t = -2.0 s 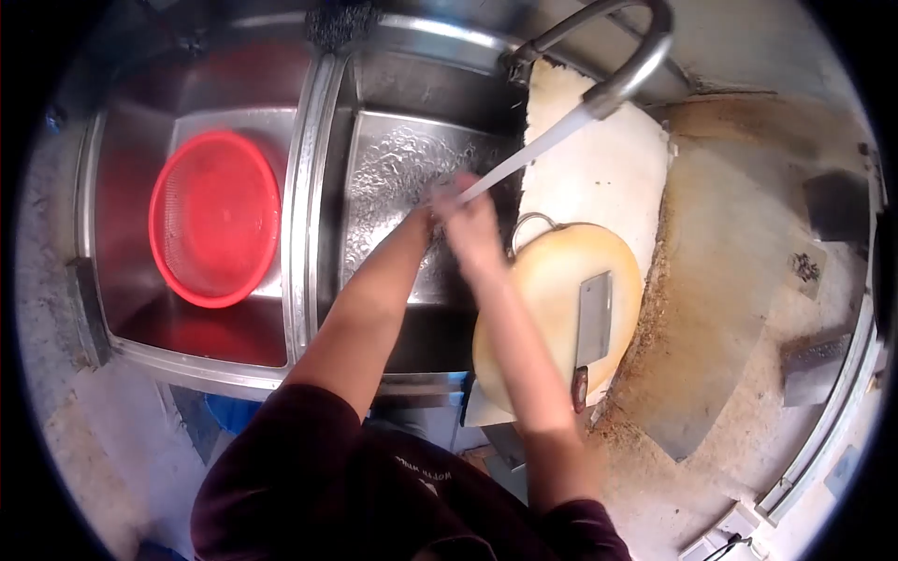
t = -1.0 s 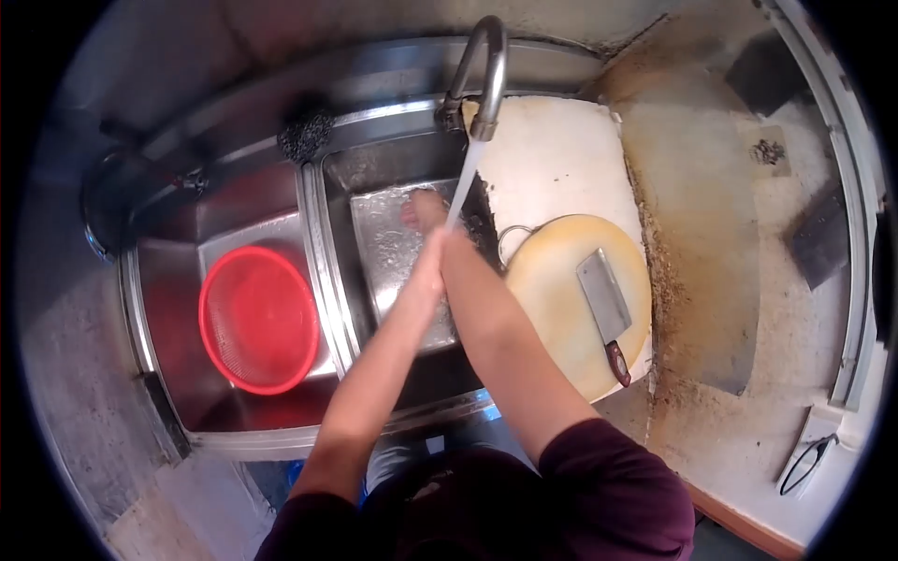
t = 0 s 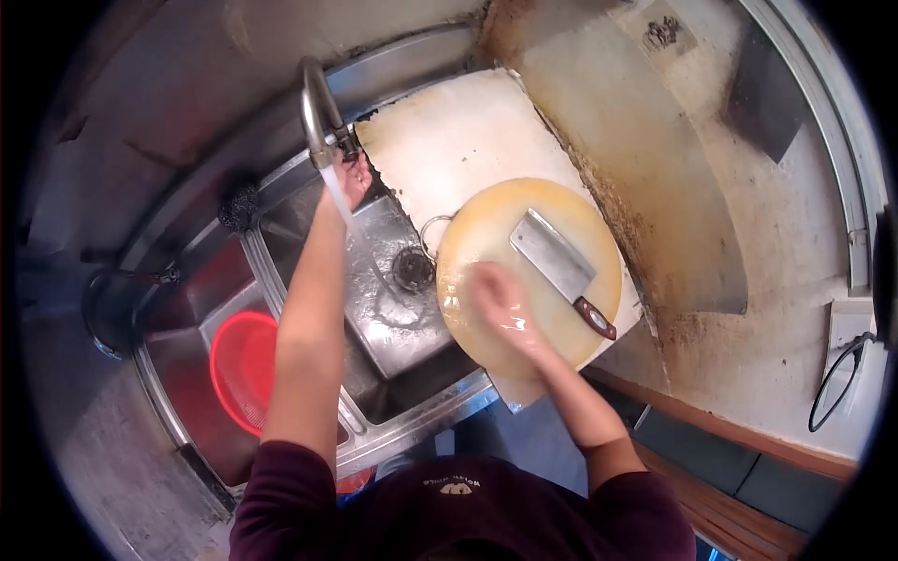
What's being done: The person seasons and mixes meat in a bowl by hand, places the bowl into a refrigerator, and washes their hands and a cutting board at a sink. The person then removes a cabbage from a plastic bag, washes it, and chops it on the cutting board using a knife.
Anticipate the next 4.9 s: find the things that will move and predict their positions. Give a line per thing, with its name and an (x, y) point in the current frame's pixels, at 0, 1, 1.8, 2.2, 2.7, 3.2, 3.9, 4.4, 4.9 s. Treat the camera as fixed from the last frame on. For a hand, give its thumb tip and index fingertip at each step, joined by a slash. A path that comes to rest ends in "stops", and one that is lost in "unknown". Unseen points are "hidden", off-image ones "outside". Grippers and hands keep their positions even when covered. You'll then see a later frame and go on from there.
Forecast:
cleaver with brown handle: (560, 266) (513, 294) (439, 267) (593, 304) (565, 252) (476, 284) (597, 332) stops
left hand: (338, 151)/(360, 152) (430, 299)/(434, 296) (424, 310)/(430, 299) (444, 336)/(448, 321) (438, 345)/(445, 326) (443, 349)/(448, 333) (442, 387)/(439, 368) (546, 451)/(541, 443) (669, 441)/(664, 439)
right hand: (475, 286)/(475, 270) (512, 346)/(517, 334) (450, 320)/(458, 303) (592, 351)/(595, 348) (569, 305)/(566, 301) (484, 336)/(493, 311) (591, 485)/(586, 483) (559, 538)/(556, 539) (620, 487)/(619, 487)

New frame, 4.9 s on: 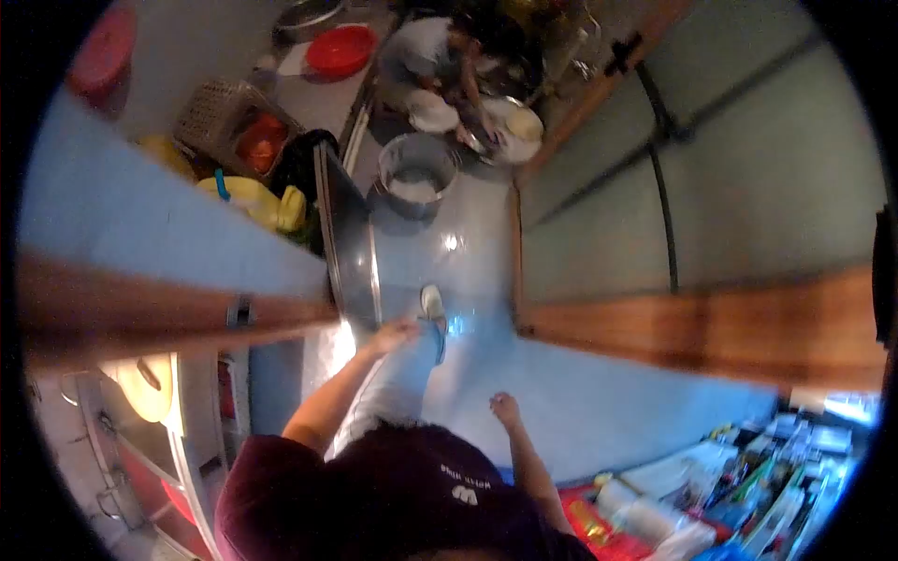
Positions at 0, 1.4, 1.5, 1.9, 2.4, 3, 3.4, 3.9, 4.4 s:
beige perforated plastic stool: (236, 126) (236, 126) (236, 126) (219, 128) (250, 73) (385, 56) (395, 68) (359, 63) (278, 52)
orange plastic bag: (261, 143) (261, 143) (261, 143) (261, 143) (261, 143) (261, 143) (253, 125) (241, 130) (173, 138)
left hand: (415, 330)/(418, 330) (237, 136)/(241, 137) (216, 129)/(220, 130) (197, 145)/(201, 148) (189, 139)/(190, 141) (250, 105)/(254, 107) (257, 104)/(261, 105) (214, 121)/(217, 122) (97, 124)/(103, 126)
right hand: (489, 398)/(495, 395) (471, 145)/(471, 151) (410, 116)/(416, 121) (241, 81)/(245, 88) (282, 23)/(282, 30) (427, 28)/(431, 37) (448, 33)/(454, 45) (407, 19)/(412, 28) (307, 17)/(307, 26)

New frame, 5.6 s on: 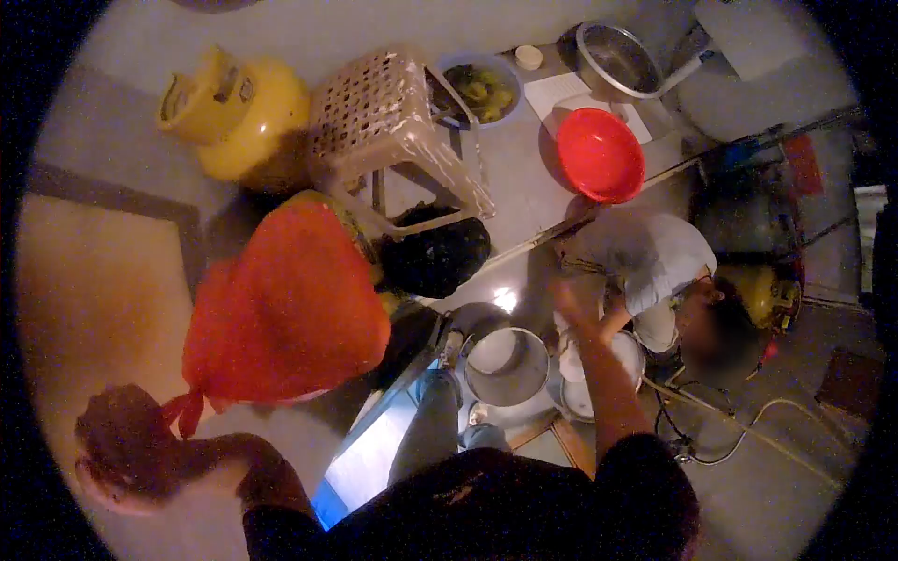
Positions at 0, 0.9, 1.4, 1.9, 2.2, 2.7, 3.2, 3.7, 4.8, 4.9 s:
orange plastic bag: (288, 309) hidden outside outside outside hidden (75, 460) hidden (59, 406) (58, 408)
left hand: (92, 469)/(119, 473) outside outside outside outside (117, 498)/(122, 496) (68, 402)/(74, 403) (74, 370)/(75, 364) (72, 324)/(74, 315) (76, 295)/(78, 285)
right hand: (545, 282)/(554, 276) (543, 393)/(542, 393) (395, 527)/(401, 519) outside (235, 557)/(227, 551) (131, 461)/(135, 461) (89, 389)/(92, 391) (87, 375)/(91, 375) (88, 399)/(85, 391) (94, 410)/(92, 406)

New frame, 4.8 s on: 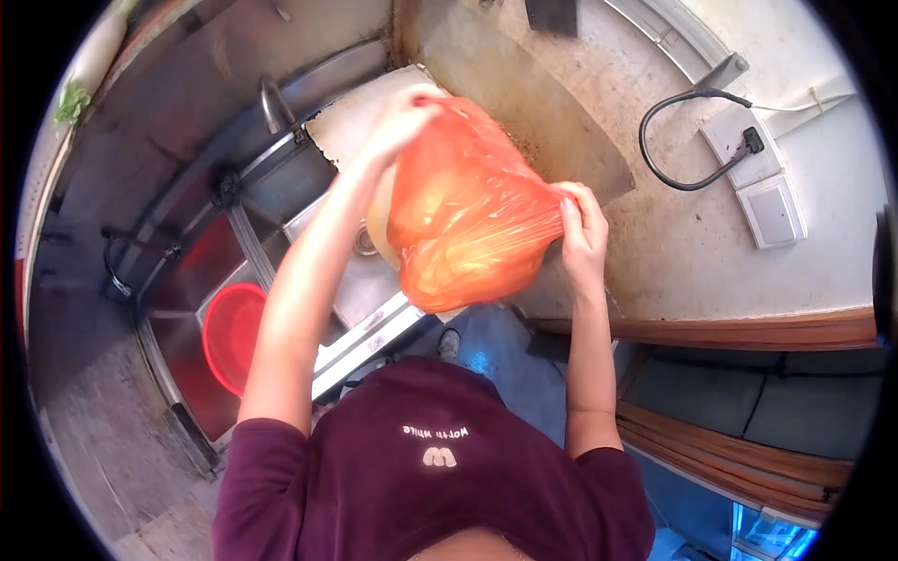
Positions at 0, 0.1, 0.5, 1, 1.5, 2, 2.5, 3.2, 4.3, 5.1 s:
orange plastic bag: (467, 210) (460, 215) (480, 231) (464, 265) (442, 235) (454, 225) (446, 212) (444, 211) (374, 62) (377, 91)
pale green cabbage: hidden hidden hidden hidden hidden hidden (441, 178) (403, 110) (242, 247) (295, 248)
left hand: (445, 116)/(450, 108) (391, 108)/(395, 101) (504, 245)/(510, 223) (484, 251)/(489, 222) (440, 170)/(416, 164) (474, 197)/(454, 192) (449, 198)/(424, 170) (391, 133)/(384, 87) (211, 285)/(227, 265) (263, 270)/(272, 264)
right hand: (565, 203)/(554, 192) (573, 227)/(565, 222) (566, 280)/(560, 286) (520, 283)/(520, 288) (522, 232)/(518, 240) (509, 165)/(513, 150) (481, 165)/(495, 134) (470, 147)/(482, 121) (400, 14)/(414, 19) (295, 141)/(297, 144)

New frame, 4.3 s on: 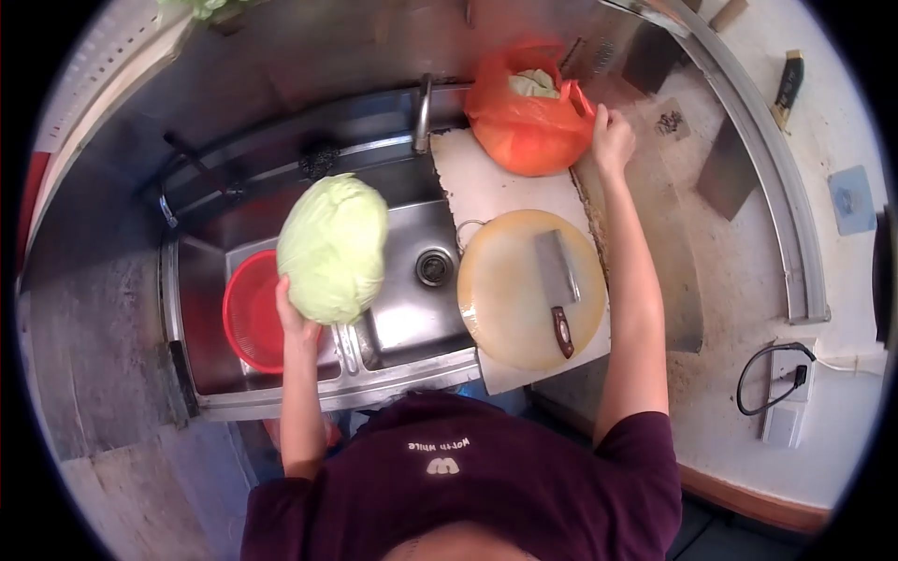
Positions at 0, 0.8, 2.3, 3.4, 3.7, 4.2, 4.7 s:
orange plastic bag: (530, 115) (515, 143) stops
pale green cabbage: (333, 248) (379, 265) (415, 223) (386, 241) (380, 257) (353, 270) (481, 271)
left hand: (284, 275)/(306, 256) (338, 274)/(346, 267) (376, 170)/(396, 192) (340, 240)/(369, 228) (342, 248)/(369, 237) (327, 256)/(357, 246) (433, 248)/(449, 247)
right hand: (600, 103)/(606, 113) (415, 149)/(416, 152) (443, 212)/(427, 203) (415, 162)/(427, 154) (411, 152)/(427, 140) (424, 144)/(429, 152) (555, 325)/(568, 313)

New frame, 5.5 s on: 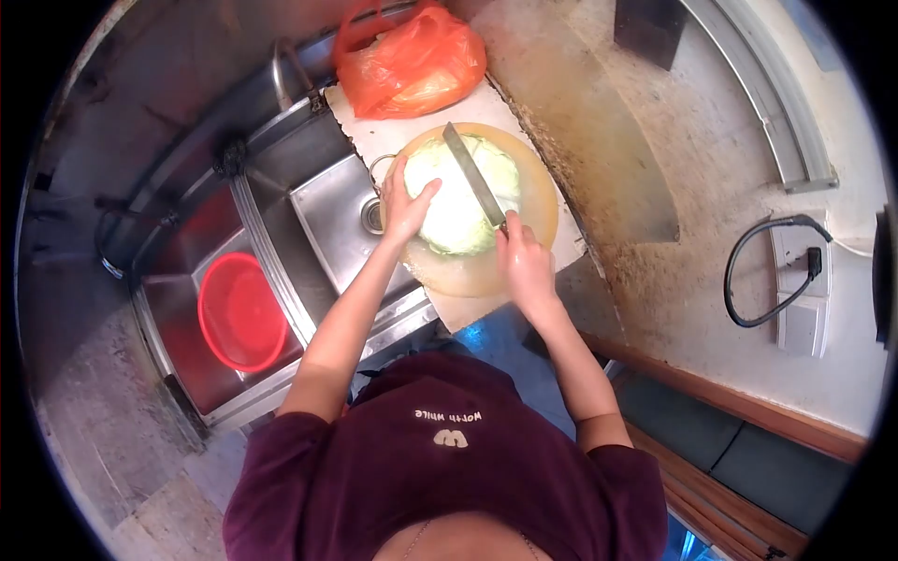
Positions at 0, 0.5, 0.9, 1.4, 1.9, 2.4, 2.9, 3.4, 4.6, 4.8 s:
cleaver with brown handle: (477, 182) (451, 151) (439, 144) (467, 172) (512, 231) (521, 250) (541, 295) (475, 170) (535, 256) (518, 256)
pale green cabbage: (462, 194) (456, 191) (459, 198) (462, 193) (469, 198) (470, 198) (474, 202) (468, 203) (447, 223) (440, 221)
left hand: (439, 185)/(400, 159) (440, 184)/(400, 158) (437, 187)/(398, 163) (439, 189)/(404, 166) (441, 188)/(406, 166) (434, 183)/(405, 162) (442, 189)/(411, 167) (436, 187)/(400, 169) (441, 257)/(412, 200) (432, 256)/(397, 198)
right hand: (498, 236)/(511, 221) (476, 193)/(486, 187) (455, 169)/(468, 166) (487, 210)/(493, 209) (533, 273)/(540, 265) (541, 283)/(539, 272) (546, 327)/(552, 317) (480, 199)/(483, 201) (543, 274)/(543, 269) (527, 281)/(526, 275)

